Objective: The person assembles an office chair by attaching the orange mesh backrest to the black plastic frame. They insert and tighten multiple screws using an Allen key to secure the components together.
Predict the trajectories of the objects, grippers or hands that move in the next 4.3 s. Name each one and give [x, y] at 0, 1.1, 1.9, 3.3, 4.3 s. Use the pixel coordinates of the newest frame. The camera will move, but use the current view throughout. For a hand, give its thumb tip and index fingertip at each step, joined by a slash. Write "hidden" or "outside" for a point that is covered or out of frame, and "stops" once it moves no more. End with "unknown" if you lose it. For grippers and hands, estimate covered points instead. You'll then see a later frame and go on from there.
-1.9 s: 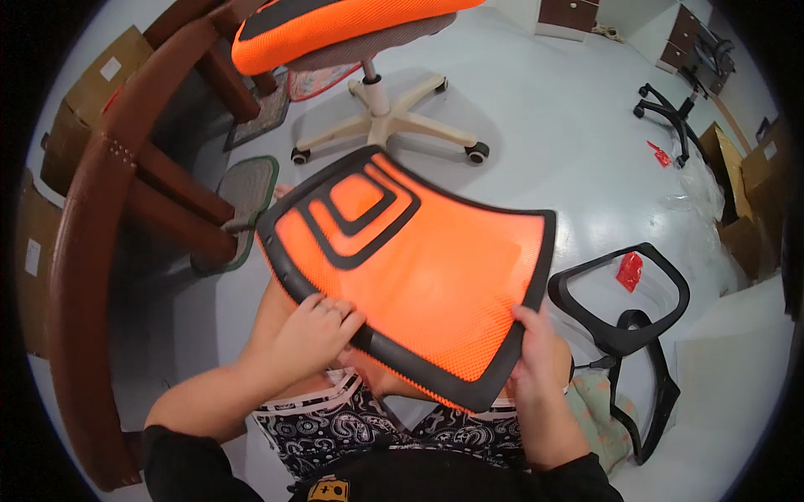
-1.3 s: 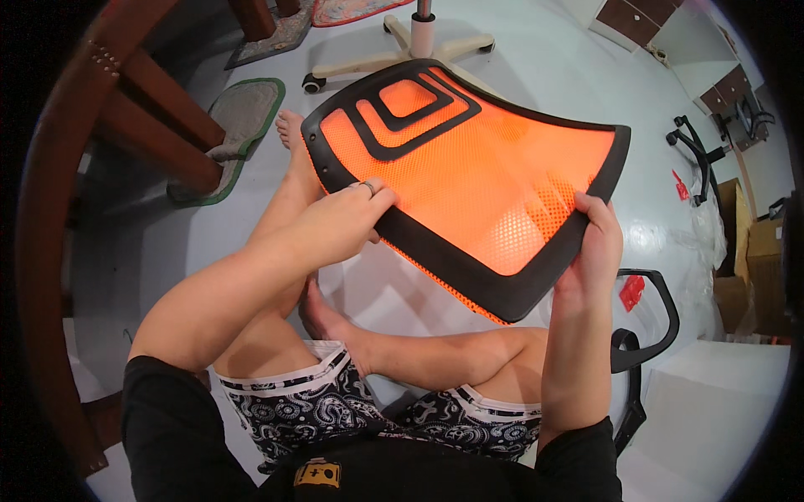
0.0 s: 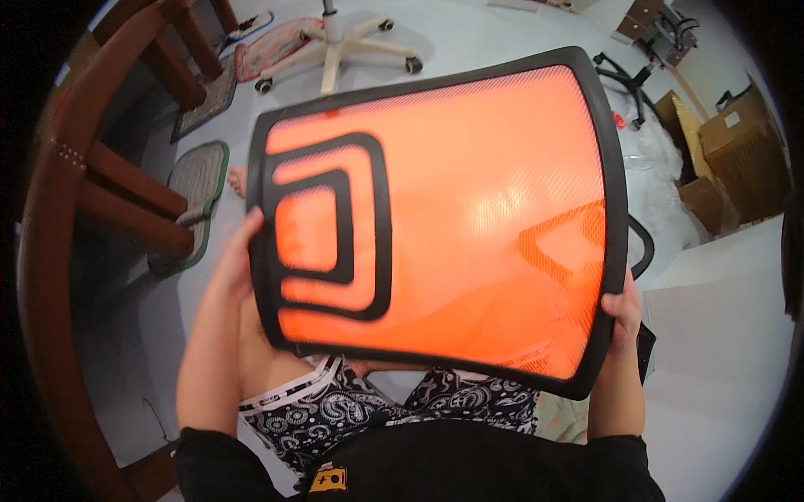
orange mesh chair backrest: [440, 220] [390, 170] [383, 178] stops
black plastic loop armrest: [643, 247] [643, 247] [613, 225] [169, 499] [202, 365]
left hand: [263, 210]/[281, 207] [362, 228]/[375, 227] [394, 271]/[403, 272] [278, 278]/[283, 296] [295, 341]/[289, 298]
right hand: [610, 298]/[602, 244] [464, 189]/[459, 195] [554, 278]/[555, 260] [458, 327]/[413, 302] [340, 374]/[332, 332]

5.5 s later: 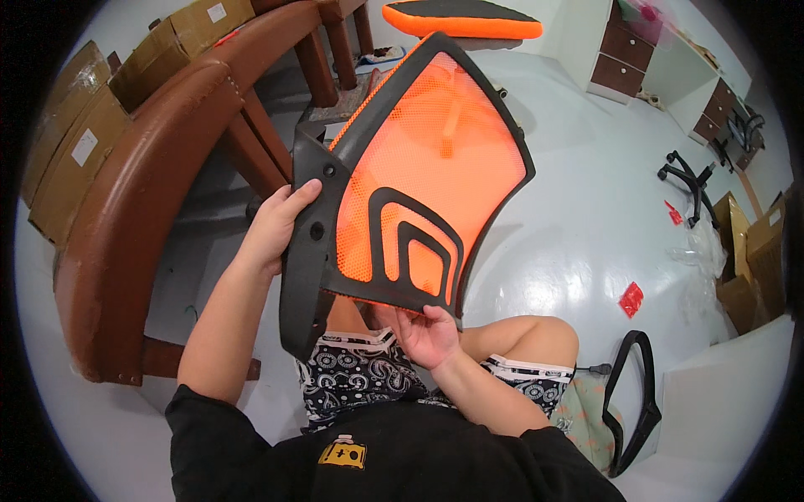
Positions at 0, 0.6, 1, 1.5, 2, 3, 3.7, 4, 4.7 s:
orange mesh chair backrest: [425, 176] [448, 190] [484, 223] [472, 264] [484, 257] [531, 227] [526, 226] [518, 263] [503, 287]
black plastic loop armrest: [308, 232] [338, 219] [398, 236] [422, 237] [418, 196] [461, 141] [422, 165] [403, 177] [391, 196]
left hand: [316, 183]/[321, 194] [363, 201]/[349, 188] [430, 229]/[408, 201] [419, 278]/[423, 221] [416, 217]/[419, 168] [447, 164]/[454, 132] [381, 190]/[384, 186] [353, 204]/[339, 182] [341, 224]/[352, 213]
right hand: [428, 308]/[409, 286] [412, 328]/[389, 317] [400, 337]/[364, 349] [456, 286]/[499, 218] [425, 223]/[468, 204] [460, 171]/[484, 155] [458, 180]/[482, 166] [450, 196]/[470, 185] [436, 212]/[464, 196]

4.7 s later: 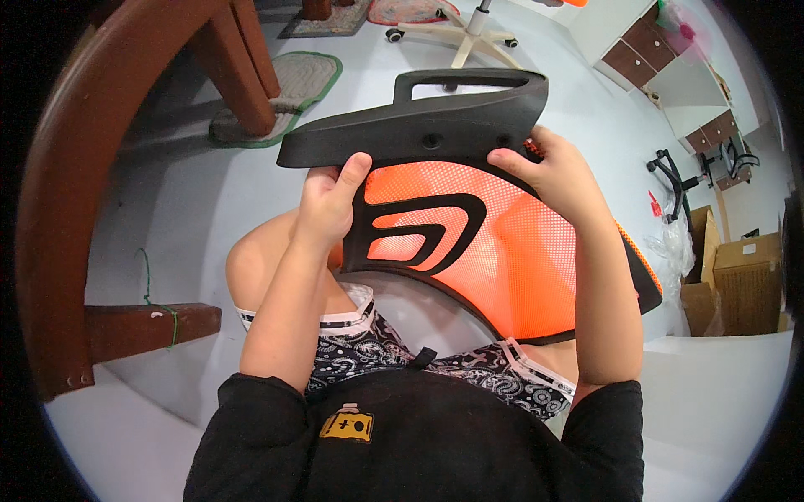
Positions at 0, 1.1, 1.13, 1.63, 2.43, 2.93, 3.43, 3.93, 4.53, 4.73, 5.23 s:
orange mesh chair backrest: [502, 245] [483, 231] [483, 232] [491, 237] [497, 242] [490, 240] [488, 237] [486, 237] [485, 234] [472, 240] [482, 240]
black plastic loop armrest: [427, 123] [380, 134] [381, 135] [381, 133] [386, 137] [381, 137] [372, 139] [375, 139] [376, 140] [400, 126] [411, 119]
left hand: [355, 151]/[367, 137] [349, 135]/[356, 124] [346, 133]/[353, 122] unknown
right hand: [485, 157]/[508, 143] [463, 146]/[483, 123] [462, 147]/[482, 123] [463, 151]/[487, 127] [463, 155]/[495, 128] [436, 157]/[497, 140] [445, 153]/[498, 129] [429, 156]/[493, 134] [454, 149]/[491, 116] [463, 148]/[506, 113] [469, 142]/[508, 112]

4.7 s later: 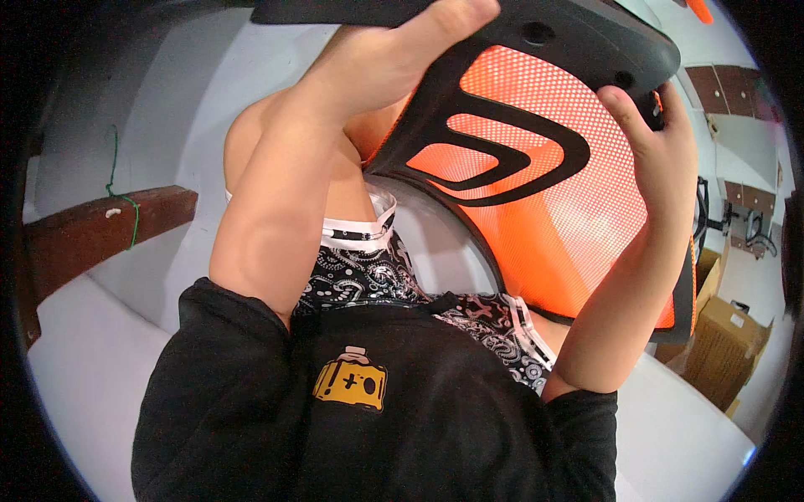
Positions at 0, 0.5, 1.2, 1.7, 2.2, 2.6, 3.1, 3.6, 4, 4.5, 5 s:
orange mesh chair backrest: [559, 201] [566, 204] [576, 204] [569, 199] [575, 209] [567, 209] [565, 207] [570, 208] [591, 224] [567, 204] [490, 123]
black plastic loop armrest: [521, 25] [538, 24] [498, 14] [539, 26] [617, 40] [627, 42] [623, 35] [633, 45] [617, 76] [584, 43] outside
left hand: [469, 1]/[467, 4] outside/[482, 1] outside/[469, 17] [500, 61]/[445, 27] [609, 52]/[525, 7] [586, 44]/[560, 32] [600, 53]/[544, 23] [578, 49]/[572, 50] [610, 62]/[545, 4] [565, 19]/outside outside
right hand: [594, 92]/[635, 79] [600, 89]/[634, 79] [585, 80]/[632, 69] [584, 77]/[631, 66] [581, 79]/[633, 67] [587, 82]/[631, 69] [584, 77]/[631, 68] [596, 86]/[633, 69] [649, 135]/[684, 119] [662, 351]/[675, 346] [528, 368]/[529, 363]

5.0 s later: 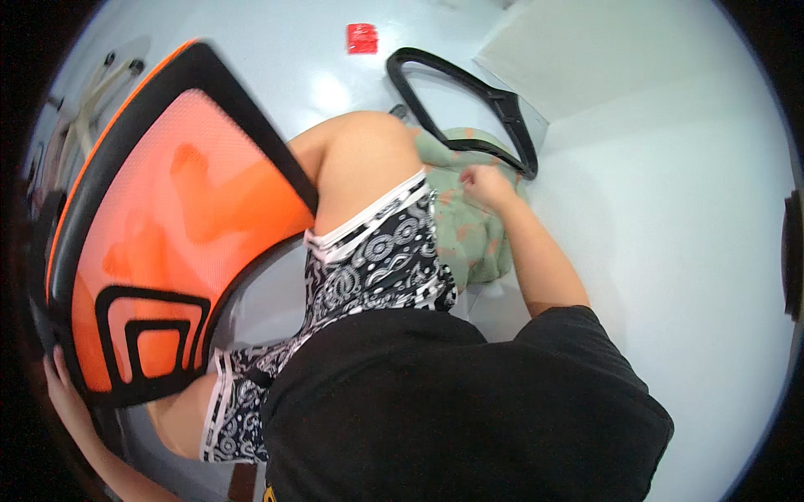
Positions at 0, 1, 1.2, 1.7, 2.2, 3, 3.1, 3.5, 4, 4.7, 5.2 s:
orange mesh chair backrest: [176, 232] [165, 235] [174, 229] [146, 284] [135, 326] [132, 335] [131, 337] [136, 334] [136, 336] [134, 340] [135, 331]
black plastic loop armrest: [44, 264] [44, 278] [48, 303] [59, 312] [49, 314] [45, 322] [44, 323] [43, 321] [43, 323] [45, 327] [43, 318]
silver screw: hidden hidden [463, 135] [212, 173] [58, 285] [58, 308] [58, 315] [61, 311] stops
left hand: [57, 352]/[48, 348] [55, 355]/[53, 353] [57, 352]/[54, 355] [64, 328]/[65, 350] [67, 343]/[65, 333] [71, 349]/[70, 337] [72, 352]/[72, 339] [76, 361]/[70, 328] [73, 359]/[67, 326] [76, 367]/[63, 328] [72, 357]/[65, 331]
right hand: [462, 183]/[458, 177] [451, 174]/[446, 166] [470, 134]/[461, 128] [213, 154]/[190, 168] [55, 283]/[48, 272] [56, 302]/[50, 307] [57, 310]/[51, 314] [61, 308]/[53, 311] [68, 309]/[55, 297] [61, 302]/[53, 295] [62, 310]/[55, 300]

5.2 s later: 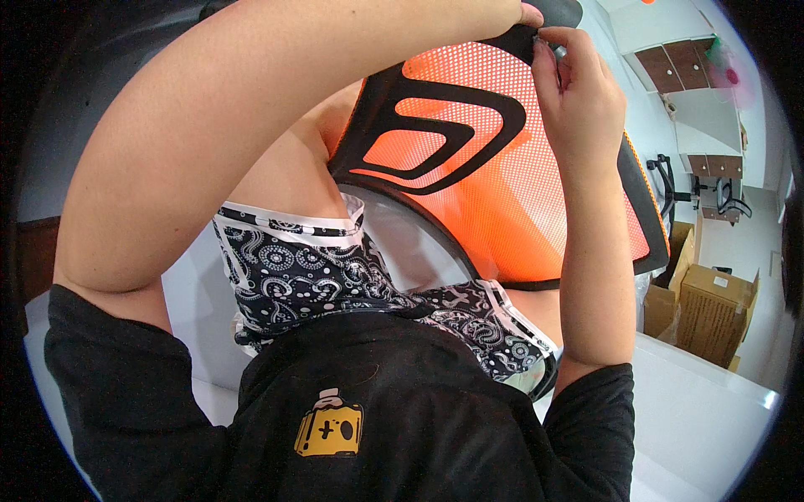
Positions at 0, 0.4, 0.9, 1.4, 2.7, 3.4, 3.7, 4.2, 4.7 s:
orange mesh chair backrest: [511, 173] [510, 174] [511, 175] [510, 175] [509, 175] [527, 173] [530, 170] [517, 167] [523, 166]
black plastic loop armrest: [554, 13] [554, 12] [556, 13] [557, 17] [559, 25] [532, 12] [522, 4] stops
left hand: [471, 16]/[486, 12] [498, 22]/[481, 10] [490, 22]/[481, 9] [469, 16]/[502, 11] [473, 17]/[500, 13] [520, 37]/[467, 2] [513, 36]/outside [507, 27]/outside [511, 30]/outside
right hand: [534, 43]/[546, 37] [536, 46]/[552, 35] [538, 44]/[552, 41] [531, 43]/[547, 43] [538, 47]/[552, 47] outside [562, 31]/[567, 28] [498, 49]/[525, 41] [513, 51]/[530, 45]

